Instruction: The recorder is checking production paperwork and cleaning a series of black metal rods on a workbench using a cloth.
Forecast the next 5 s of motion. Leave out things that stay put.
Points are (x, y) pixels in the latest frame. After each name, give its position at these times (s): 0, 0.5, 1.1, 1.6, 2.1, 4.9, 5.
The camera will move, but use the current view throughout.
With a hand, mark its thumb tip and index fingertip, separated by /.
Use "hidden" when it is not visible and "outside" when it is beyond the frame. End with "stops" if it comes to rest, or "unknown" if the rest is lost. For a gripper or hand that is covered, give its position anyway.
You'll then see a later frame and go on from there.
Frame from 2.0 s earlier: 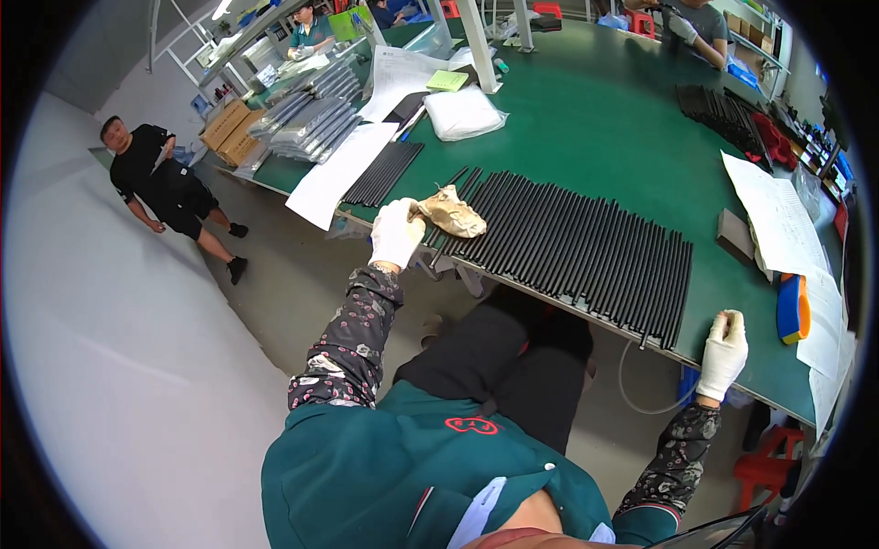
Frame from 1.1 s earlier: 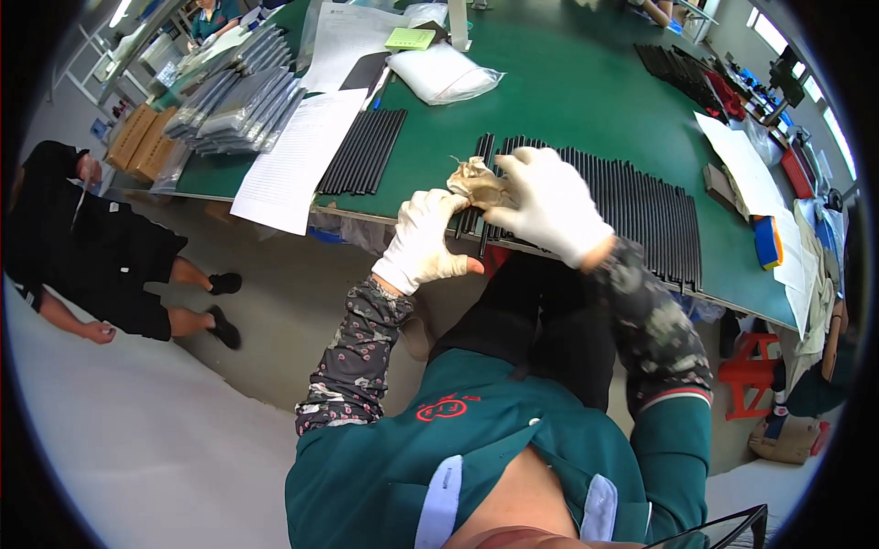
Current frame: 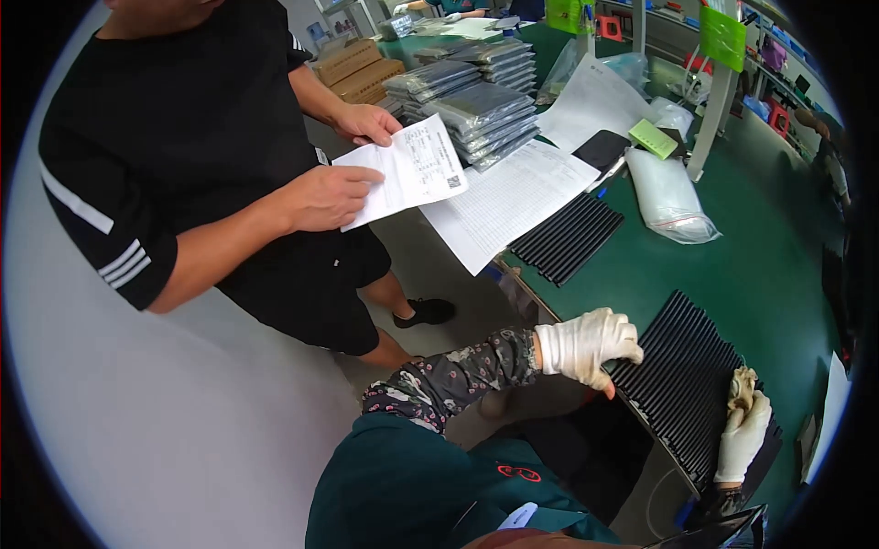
stained beige cloth: (742, 388) (756, 401) (759, 411) (759, 410) (753, 401) (627, 353) (609, 368)
batch of black metal rods: (676, 364) (676, 364) (676, 364) (676, 364) (676, 364) (653, 360) (652, 360)
left hand: (612, 402)/(637, 360) (682, 341)/(686, 326) (685, 350)/(683, 341) (684, 343)/(683, 336) (679, 334)/(680, 329) (677, 347)/(708, 332) (677, 347)/(708, 332)
right hand: (745, 415)/(759, 395) (755, 427)/(770, 407) (757, 435)/(774, 418) (757, 433)/(773, 415) (753, 426)/(769, 408) (598, 398)/(602, 373) (587, 415)/(589, 393)

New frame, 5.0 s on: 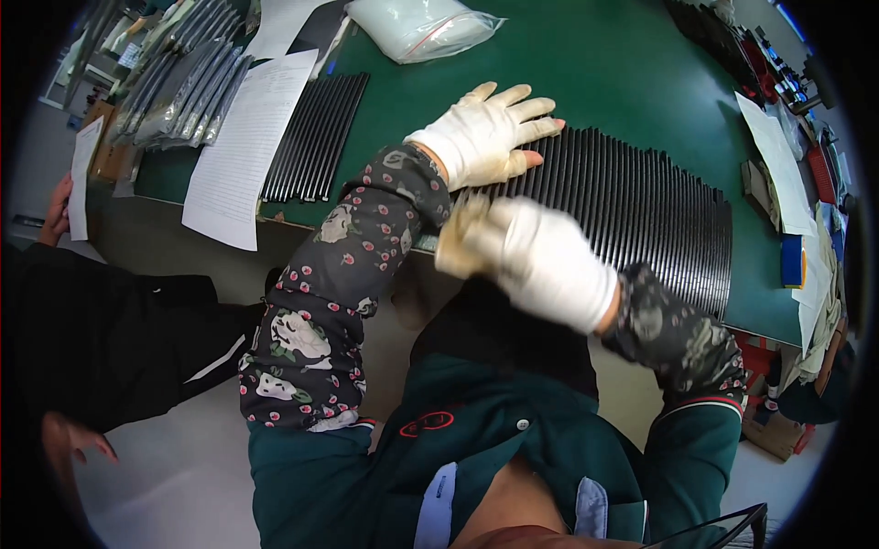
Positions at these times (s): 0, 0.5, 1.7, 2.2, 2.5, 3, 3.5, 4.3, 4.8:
stained beige cloth: (463, 236) (488, 361) (433, 336) (489, 263) (677, 191) (644, 205) (529, 222) (671, 243) (628, 223)
batch of black metal rods: (511, 189) (521, 207) (507, 210) (493, 206) (498, 207) (523, 207) (513, 201) (534, 194) (534, 194)
left hand: (532, 158)/(557, 123) (541, 169)/(575, 127) (543, 173)/(572, 134) (525, 166)/(557, 129) (553, 177)/(590, 129) (572, 199)/(599, 140) (558, 181)/(593, 150) (486, 232)/(485, 134) (483, 297)/(487, 218)
right hand: (481, 301)/(461, 279) (525, 379)/(510, 362) (480, 350)/(455, 330) (523, 274)/(511, 246) (674, 206)/(677, 174) (641, 219)/(643, 180) (544, 269)/(539, 250) (672, 268)/(673, 235) (629, 257)/(631, 217)

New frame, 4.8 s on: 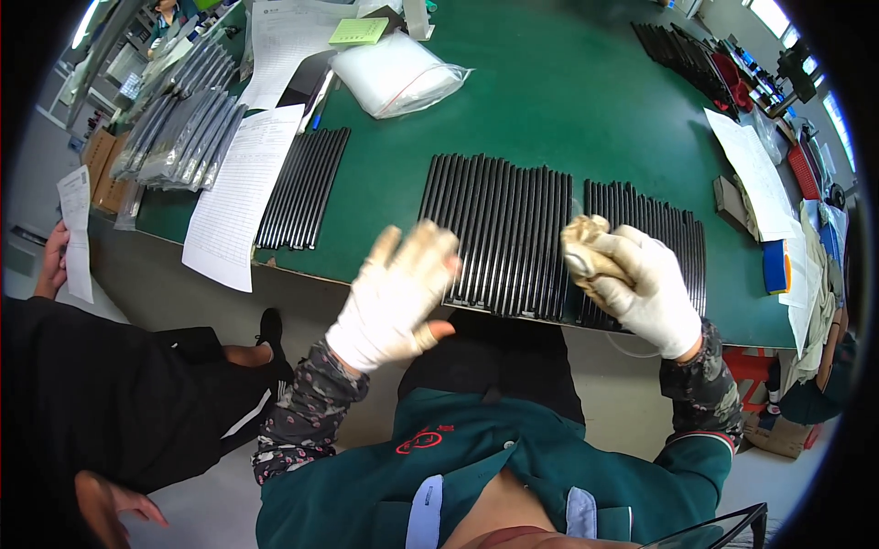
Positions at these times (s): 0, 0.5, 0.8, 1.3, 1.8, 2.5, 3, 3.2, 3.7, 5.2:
stained beige cloth: (588, 254) (483, 176) (466, 172) (452, 170) (545, 134) (596, 173) (524, 226) (498, 185) (446, 281) (434, 214)
batch of black metal rods: (497, 233) (490, 238) (489, 241) (485, 241) (492, 235) (483, 231) (469, 232) (471, 234) (466, 229) (463, 242)
left hand: (456, 334)/(455, 261) (477, 337)/(509, 305) (487, 331)/(508, 309) (494, 331)/(503, 313) (481, 341)/(499, 311) (479, 363)/(522, 299) (492, 384)/(544, 336) (499, 367)/(540, 329) (502, 360)/(536, 329) (370, 221)/(397, 196)
right hand: (591, 286)/(590, 247) (477, 209)/(477, 187) (473, 200)/(460, 194) (456, 208)/(451, 193) (544, 130)/(536, 112) (598, 176)/(589, 147) (537, 248)/(529, 219) (494, 224)/(489, 203) (476, 281)/(462, 268) (447, 237)/(436, 206)

